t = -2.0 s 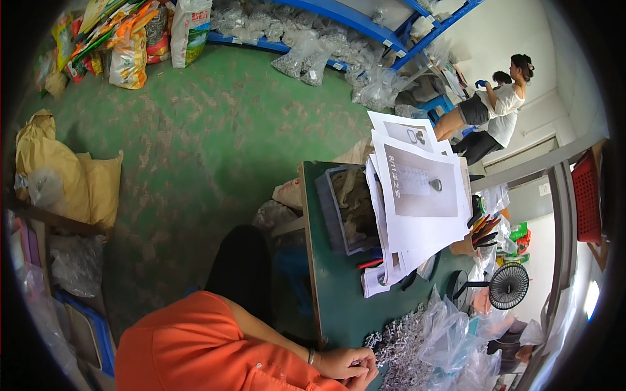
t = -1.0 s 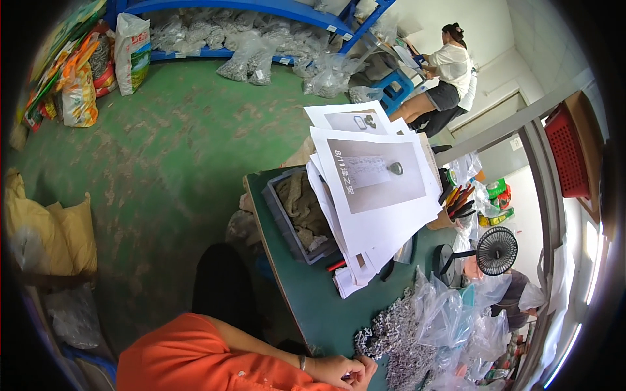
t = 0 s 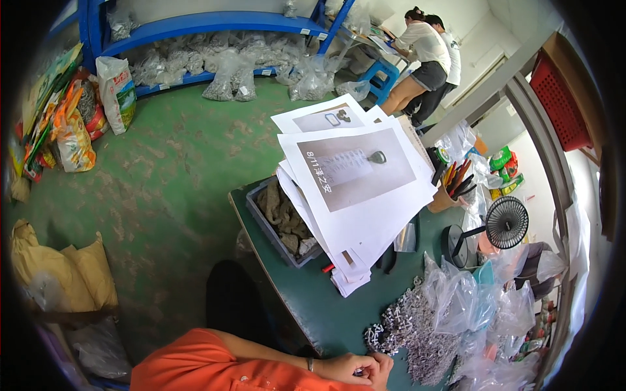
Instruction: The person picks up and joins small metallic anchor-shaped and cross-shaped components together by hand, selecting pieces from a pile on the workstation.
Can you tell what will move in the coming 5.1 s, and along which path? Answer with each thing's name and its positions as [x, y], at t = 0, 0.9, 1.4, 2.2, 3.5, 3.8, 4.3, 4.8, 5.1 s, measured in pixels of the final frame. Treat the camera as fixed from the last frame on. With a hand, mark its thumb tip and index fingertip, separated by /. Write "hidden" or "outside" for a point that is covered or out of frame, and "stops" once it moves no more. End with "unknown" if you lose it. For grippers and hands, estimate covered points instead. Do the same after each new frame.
left hand: [370, 382]/[372, 375] [361, 357]/[365, 358] [355, 356]/[360, 354] [356, 358]/[363, 354] [354, 344]/[359, 337] [353, 345]/[359, 338] stops
right hand: [356, 372]/[365, 358] [359, 366]/[363, 355] [359, 366]/[362, 357] [361, 365]/[362, 359] [371, 333]/[387, 317] [359, 339]/[364, 325] [365, 369]/[370, 360] [373, 370]/[378, 364] [366, 373]/[373, 364]

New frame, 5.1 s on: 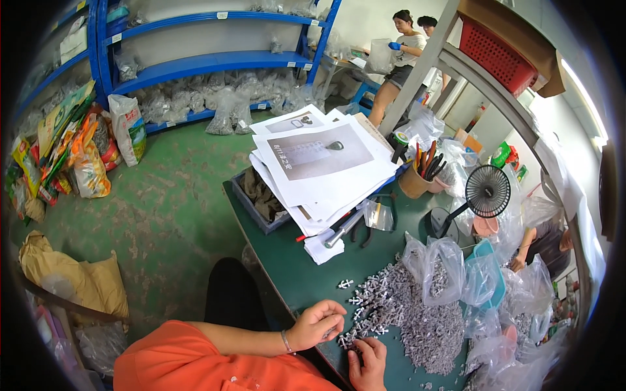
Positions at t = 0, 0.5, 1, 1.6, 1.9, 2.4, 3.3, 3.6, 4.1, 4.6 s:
handful of metal anchor pieces: [325, 332] [324, 332] [329, 338] [331, 342] [332, 342] [334, 346] [341, 339] [340, 337] [330, 330] [335, 336]
silver anchor piece: hidden hidden [370, 338] [370, 338] [370, 338] [370, 338] [364, 348] [364, 349] hidden hidden
left hand: [339, 318]/[344, 314] [334, 314]/[337, 311] [344, 344]/[350, 336] [345, 350]/[350, 345] [347, 350]/[349, 345] [344, 335]/[349, 336] [358, 346]/[359, 342] [355, 344]/[357, 341] [341, 314]/[346, 312] [350, 345]/[352, 340]
right hand: [355, 353]/[361, 342] [372, 351]/[374, 344] [363, 359]/[370, 354] [359, 357]/[364, 353] [362, 356]/[367, 352] [385, 345]/[389, 341] [371, 354]/[380, 348] [371, 355]/[387, 346] [362, 344]/[370, 341] [363, 348]/[370, 340]

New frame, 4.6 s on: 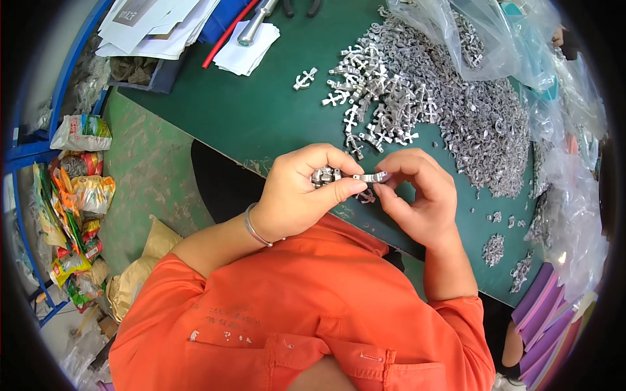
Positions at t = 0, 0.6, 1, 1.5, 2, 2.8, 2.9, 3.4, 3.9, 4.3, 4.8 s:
handful of metal anchor pieces: [325, 177] [320, 171] [319, 171] [305, 162] [316, 160] [318, 168] [317, 168] [298, 165] [337, 99] hidden hidden
silver anchor piece: hidden hidden hidden hidden [373, 153] [371, 167] [371, 167] [323, 144] hidden hidden hidden
left hand: [356, 184]/[356, 173] [353, 177]/[353, 172] [352, 177]/[352, 167] [306, 135]/[315, 130] [317, 133]/[329, 131] [351, 169]/[351, 170] [350, 171]/[350, 168] [291, 136]/[307, 126] [343, 59]/[356, 62] outside/[477, 5] [363, 125]/[362, 131]
right hand: [381, 182]/[386, 167] [385, 186]/[404, 161] [386, 186]/[413, 165] [385, 152]/[389, 145] [390, 155]/[395, 151] [387, 174]/[397, 161] [386, 176]/[399, 161] [382, 157]/[384, 151] [370, 160]/[376, 157] [393, 157]/[392, 150] [403, 162]/[424, 145]

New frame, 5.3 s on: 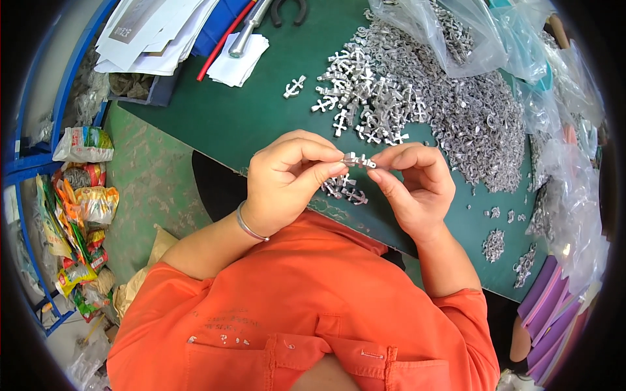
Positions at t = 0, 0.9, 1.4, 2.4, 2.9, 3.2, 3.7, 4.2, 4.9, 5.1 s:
handful of metal anchor pieces: hidden [311, 187] [301, 177] [317, 182] [317, 173] [306, 166] [322, 184] [313, 177] [314, 167] [311, 167]
silver anchor piece: hidden hidden hidden [364, 178] [360, 172] [376, 187] [369, 175] [363, 173] hidden hidden
left hand: [334, 165]/[337, 158] [341, 198]/[341, 185] [327, 182]/[330, 175] [342, 188]/[342, 178] [342, 173]/[343, 167] [334, 163]/[333, 158] [353, 193]/[356, 173] [342, 178]/[344, 169] [311, 156]/[319, 140] [335, 168]/[337, 163]
right hand: [375, 173]/[394, 160] [370, 194]/[373, 185] [375, 189]/[384, 193] [382, 174]/[380, 176] [379, 178]/[378, 178] [390, 172]/[390, 181] [391, 176]/[384, 169] [382, 178]/[378, 165] [390, 186]/[391, 172] [385, 181]/[391, 168]

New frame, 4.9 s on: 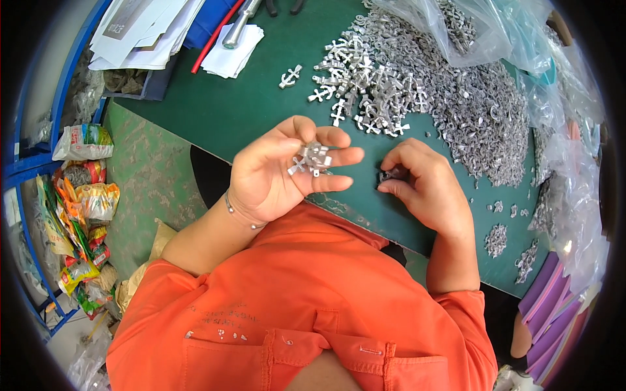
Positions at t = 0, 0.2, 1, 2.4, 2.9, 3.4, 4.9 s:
handful of metal anchor pieces: [310, 159] [307, 158] [314, 163] [294, 162] [248, 152] [284, 165] [328, 165]
silver anchor piece: [390, 176] [379, 171] [364, 173] [353, 166] hidden hidden hidden
left hand: [306, 148]/[315, 131] [332, 160]/[334, 154] [342, 167]/[346, 160] [329, 164]/[331, 159] [237, 120]/[248, 123] [292, 128]/[299, 132] [358, 168]/[360, 160]
right hand: [391, 178]/[391, 164] [385, 174]/[391, 160] [372, 183]/[390, 167] [371, 167]/[376, 164] [299, 112]/[284, 86] [423, 165]/[415, 147] [400, 179]/[420, 173]

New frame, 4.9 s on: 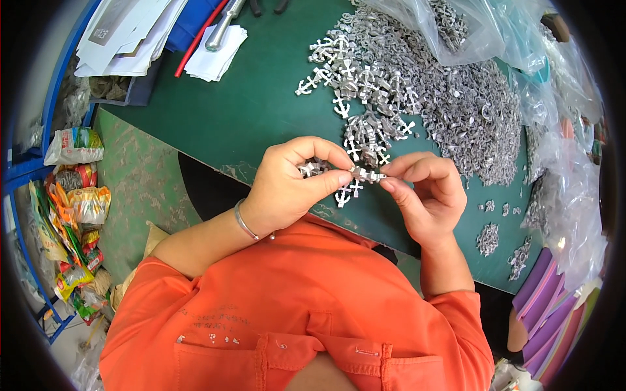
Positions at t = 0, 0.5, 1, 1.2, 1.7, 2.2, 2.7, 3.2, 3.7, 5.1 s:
handful of metal anchor pieces: [313, 169] [317, 166] [306, 168] [319, 169] [318, 171] [321, 167] [310, 171] [325, 174] [322, 173] hidden
silver anchor piece: hidden hidden [369, 161] [364, 171] [367, 174] [368, 179] [328, 158] hidden hidden hidden
silver anchor piece: hidden hidden hidden hidden [382, 157] [382, 157] [381, 156] [378, 173] [374, 173] hidden
silver anchor piece: [357, 176] [357, 176] [357, 176] [357, 176] [357, 176] [357, 176] [357, 176] hidden hidden [398, 169]
left hand: [344, 171]/[346, 163] [347, 173]/[351, 159] [328, 157]/[333, 158] [350, 178]/[351, 162] [348, 179]/[346, 167] [348, 168]/[357, 161] [315, 139]/[340, 143] [355, 170]/[357, 176] [354, 174]/[356, 176] [401, 127]/[391, 130]
right hand: [387, 182]/[408, 176] [381, 188]/[399, 191] [379, 170]/[387, 160] [378, 176]/[384, 171] [383, 182]/[405, 166] [389, 187]/[419, 177] [392, 167]/[401, 160] [388, 181]/[395, 173] [386, 183]/[391, 174] [401, 174]/[405, 158]

